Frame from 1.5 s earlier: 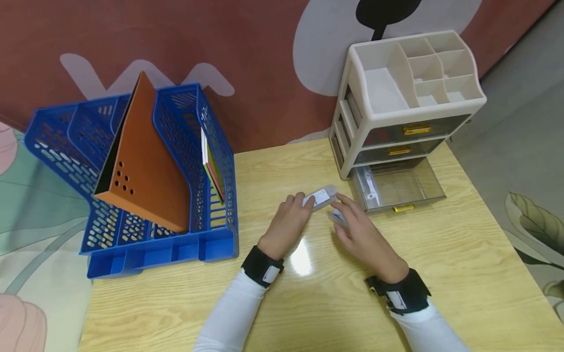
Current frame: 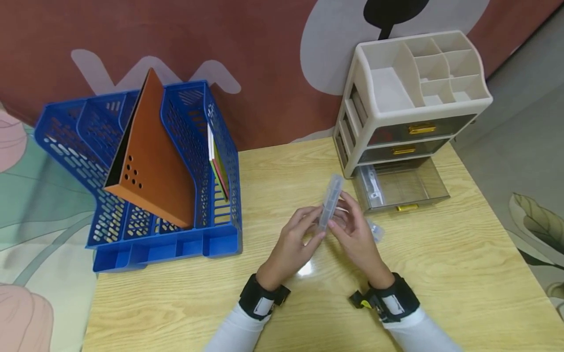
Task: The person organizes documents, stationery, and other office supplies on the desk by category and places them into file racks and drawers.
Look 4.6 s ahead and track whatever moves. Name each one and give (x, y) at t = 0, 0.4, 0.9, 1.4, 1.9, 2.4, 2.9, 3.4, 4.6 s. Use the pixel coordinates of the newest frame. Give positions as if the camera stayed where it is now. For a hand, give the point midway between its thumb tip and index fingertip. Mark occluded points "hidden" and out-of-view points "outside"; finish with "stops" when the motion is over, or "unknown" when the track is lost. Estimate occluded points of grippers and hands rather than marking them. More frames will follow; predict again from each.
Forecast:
clear plastic compass case with white label: (330, 202) (335, 205) (363, 200) (384, 197) (408, 190) (406, 179) (394, 176) (388, 181) (390, 183)
left hand: (328, 220) (326, 221) (298, 216) (288, 222) (284, 228) (280, 228) (279, 229) unknown
right hand: (336, 207) (341, 207) (368, 208) (394, 210) (415, 202) (412, 184) (397, 177) (390, 180) (400, 211)

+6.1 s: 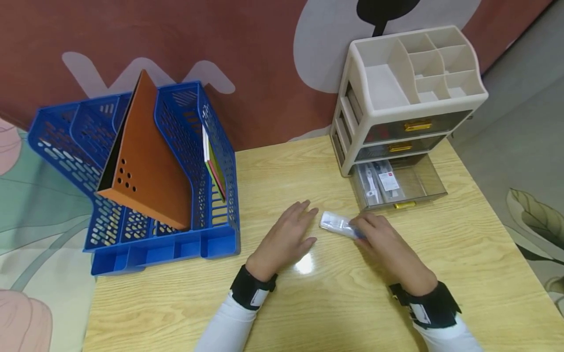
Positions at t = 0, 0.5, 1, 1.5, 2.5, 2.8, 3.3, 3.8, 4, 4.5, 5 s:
clear plastic case with blue compass: (341, 226) (333, 228) (330, 221) (325, 210) (352, 211) (378, 202) (402, 197) (415, 187) (416, 185) (408, 173) (402, 174)
left hand: (318, 225) (324, 227) (321, 225) (316, 223) (328, 238) (303, 230) (283, 229) (274, 232) stops
right hand: (356, 233) (349, 231) (350, 219) (347, 210) (362, 198) (390, 193) (408, 187) (418, 180) (418, 178) (411, 172) (404, 172)

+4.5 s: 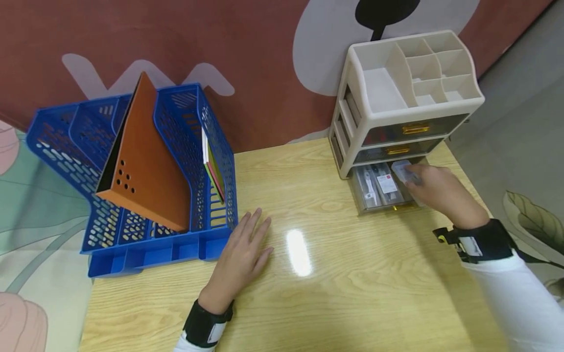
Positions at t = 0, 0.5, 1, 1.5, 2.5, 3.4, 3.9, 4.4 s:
translucent bottom drawer with gold handle: (397, 187) (397, 187) (397, 187) (397, 187) (397, 187) (397, 186) (396, 182) (391, 173)
right hand: (409, 174) (402, 174) (396, 173) (409, 178) (428, 206) (411, 205) (412, 199) (403, 184)

